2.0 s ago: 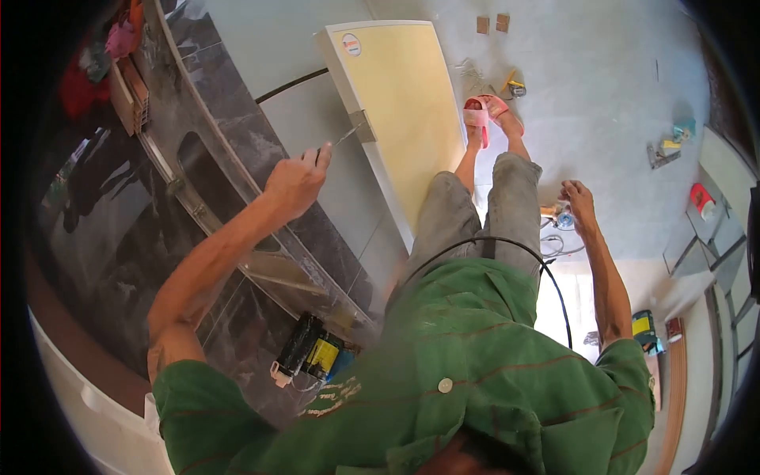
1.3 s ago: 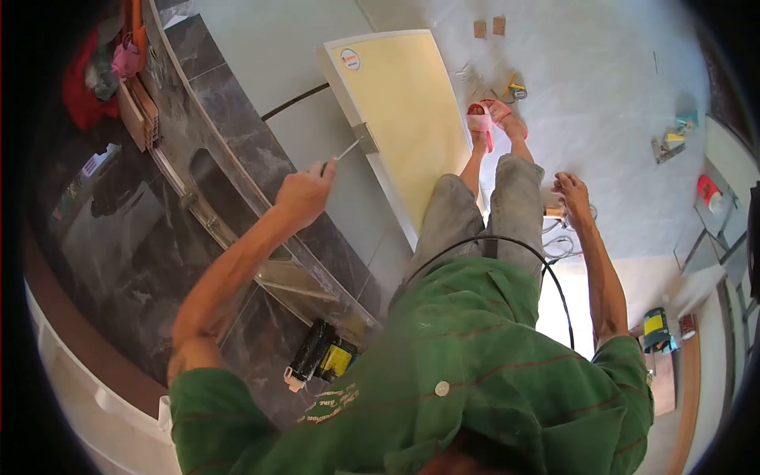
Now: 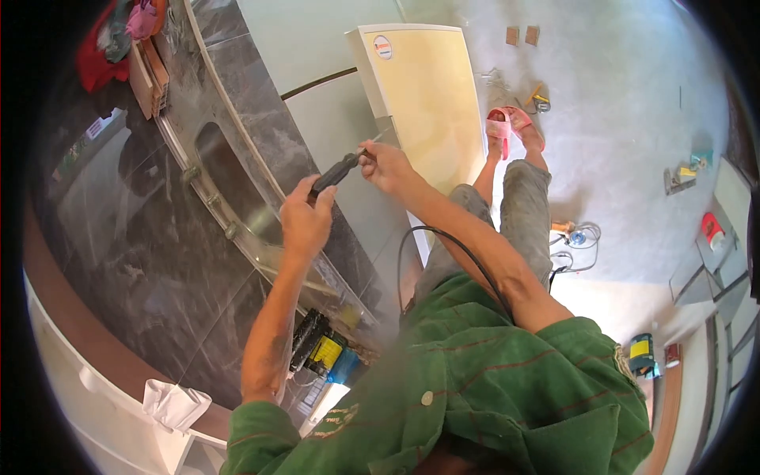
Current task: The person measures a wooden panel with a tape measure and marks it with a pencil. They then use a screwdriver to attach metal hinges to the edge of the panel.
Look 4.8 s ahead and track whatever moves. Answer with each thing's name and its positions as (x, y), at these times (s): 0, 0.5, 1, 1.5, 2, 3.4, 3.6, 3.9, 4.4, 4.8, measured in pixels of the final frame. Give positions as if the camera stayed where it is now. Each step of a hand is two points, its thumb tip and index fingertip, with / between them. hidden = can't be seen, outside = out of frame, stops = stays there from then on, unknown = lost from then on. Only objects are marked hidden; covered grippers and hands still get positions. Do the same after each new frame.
black-handled screwdriver: (344, 165) (345, 164) (347, 162) (346, 161) (348, 155) (350, 162) (360, 155) (352, 159) (350, 157) (355, 152)
left hand: (331, 184)/(329, 186) (320, 171)/(324, 182) (321, 170)/(332, 181) (329, 165)/(337, 175) (331, 163)/(338, 168) (341, 177)/(340, 175) (355, 167)/(344, 152) (339, 166)/(346, 172) (335, 159)/(344, 171) (336, 152)/(339, 159)

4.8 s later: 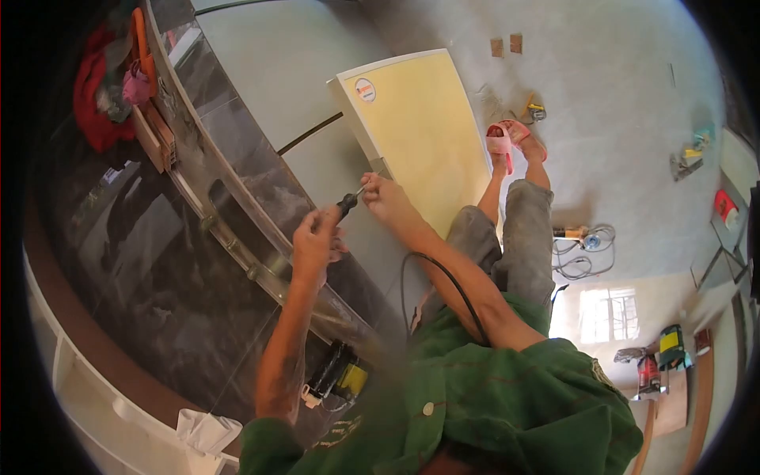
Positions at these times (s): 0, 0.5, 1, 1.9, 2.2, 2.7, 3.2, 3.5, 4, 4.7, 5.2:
black-handled screwdriver: (346, 204) (348, 203) (346, 205) (341, 198) (340, 200) (333, 203) (329, 213) (321, 218) stops
metal hinge: (380, 167) (380, 167) (380, 167) (380, 167) (373, 172) (372, 176) (377, 172) (372, 175) (371, 181) stops
left hand: (328, 208)/(333, 211) (339, 215)/(331, 206) (333, 206)/(348, 210) (332, 194)/(338, 198) (331, 195)/(339, 198) (325, 194)/(337, 202) (322, 209)/(334, 210) (319, 217)/(318, 211) (323, 213)/(320, 209) (324, 204)/(325, 203) (320, 207)/(325, 201)
right hand: (373, 175)/(368, 177) (377, 169)/(371, 171) (458, 199)/(452, 204) (385, 198)/(393, 160) (382, 192)/(380, 157) (382, 194)/(388, 162) (384, 189)/(393, 169) (378, 169)/(383, 160) (395, 175)/(357, 178) (398, 185)/(368, 180) (393, 186)/(365, 180)

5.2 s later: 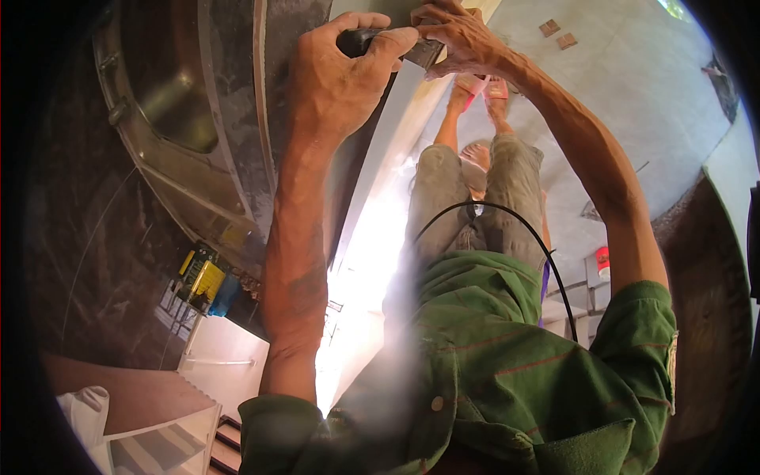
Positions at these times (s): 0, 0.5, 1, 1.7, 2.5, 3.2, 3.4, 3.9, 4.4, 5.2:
black-handled screwdriver: (375, 40) (403, 36) (399, 39) (365, 41) (371, 50) (383, 35) (375, 33) (373, 36) (393, 46) (429, 40)
metal hinge: (425, 51) (426, 49) (438, 39) (433, 35) (427, 46) (423, 47) (424, 47) (420, 52) (431, 43) (444, 45)
left hand: (412, 35)/(386, 27) (407, 29)/(380, 26) (392, 29)/(391, 44) (392, 45)/(353, 22) (390, 38)/(378, 28) (396, 35)/(382, 23) (396, 35)/(384, 21) (393, 25)/(383, 26) (385, 27)/(393, 49) (414, 52)/(427, 18)
right hand: (435, 70)/(407, 38) (443, 74)/(415, 35) (459, 58)/(466, 15) (456, 51)/(409, 24) (420, 74)/(450, 37) (407, 60)/(439, 26) (407, 60)/(434, 23) (403, 62)/(435, 23) (405, 53)/(431, 22) (423, 54)/(442, 22)

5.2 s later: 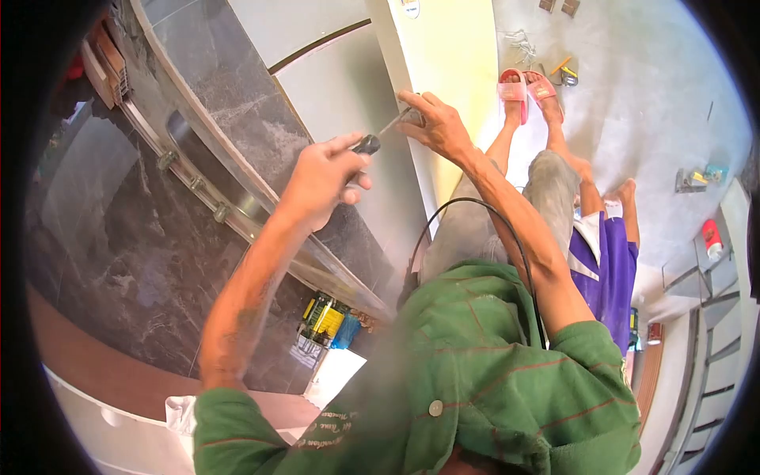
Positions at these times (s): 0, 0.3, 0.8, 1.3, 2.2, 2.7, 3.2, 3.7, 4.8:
black-handled screwdriver: (367, 145) (367, 142) (357, 148) (368, 139) (369, 237) (386, 144) (384, 149) (378, 132) (369, 133)
metal hinge: (412, 113) (412, 112) (409, 114) (407, 113) (400, 120) (404, 116) (406, 117) (400, 115) (398, 120)
left hand: (359, 162)/(359, 127) (365, 160)/(366, 143) (346, 137)/(355, 140) (347, 169)/(358, 137) (383, 247)/(369, 235) (398, 146)/(382, 140) (399, 153)/(385, 145) (394, 134)/(380, 131) (387, 136)/(374, 131)
right hand: (402, 128)/(400, 95) (402, 127)/(400, 94) (399, 129)/(397, 96) (397, 131)/(396, 98) (405, 142)/(417, 107) (415, 123)/(422, 124) (415, 132)/(420, 133) (407, 126)/(418, 127) (403, 134)/(424, 140)

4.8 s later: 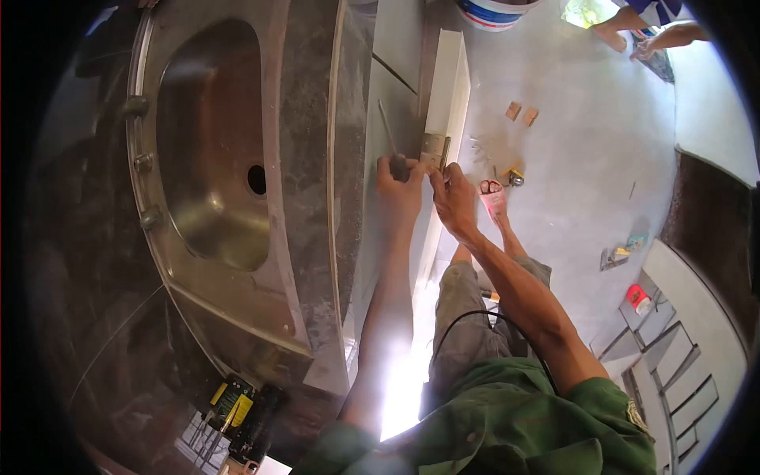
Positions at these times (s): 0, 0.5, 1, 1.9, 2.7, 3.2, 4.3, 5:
black-handled screwdriver: (397, 159) (397, 170) (392, 165) (398, 154) (401, 204) (435, 265) (438, 234) (472, 240)
left hand: (419, 164)/(400, 160) (419, 174)/(403, 166) (418, 169)/(405, 163) (418, 160)/(405, 157) (417, 210)/(404, 200) (433, 256)/(430, 256) (429, 240)/(432, 236) (463, 243)/(468, 238)
right hand: (431, 169)/(444, 183) (431, 178)/(450, 170) (431, 175)/(444, 175) (427, 173)/(439, 184) (435, 150)/(443, 161) (455, 162)/(442, 126) (448, 146)/(415, 130) (452, 162)/(408, 152)

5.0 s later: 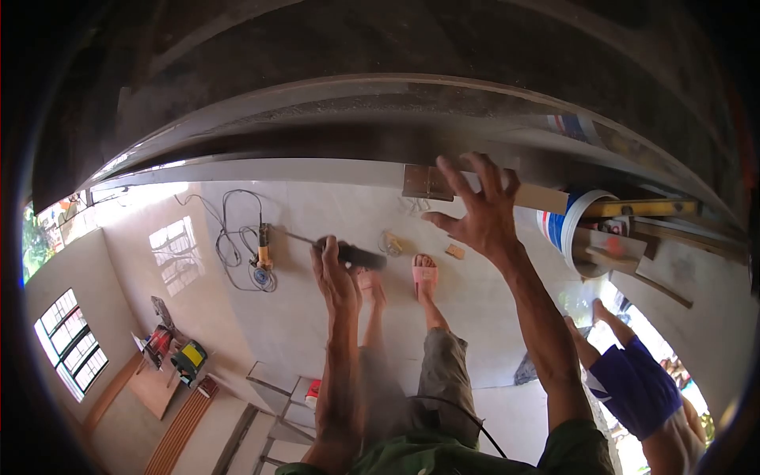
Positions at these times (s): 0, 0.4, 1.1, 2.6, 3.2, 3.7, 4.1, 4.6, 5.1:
black-handled screwdriver: (334, 248) (355, 320) (364, 322) (332, 192) (297, 256) (293, 274) (292, 283) (312, 310) (364, 371)
small silver screw: hidden hidden hidden hidden hidden hidden (415, 218) (414, 255) (409, 314)
left hand: (328, 239)/(334, 241) (354, 317)/(357, 319) (370, 319)/(371, 321) (318, 213)/(330, 181) (292, 271)/(299, 252) (343, 324)/(336, 312) (300, 299)/(294, 288) (346, 315)/(339, 299) (366, 389)/(370, 369)
right hand: (427, 214)/(439, 163) (411, 205)/(416, 165) (408, 202)/(420, 166) (405, 204)/(422, 168) (436, 205)/(474, 165) (419, 253)/(419, 253) (413, 221)/(417, 217) (423, 267)/(431, 264) (430, 315)/(433, 290)

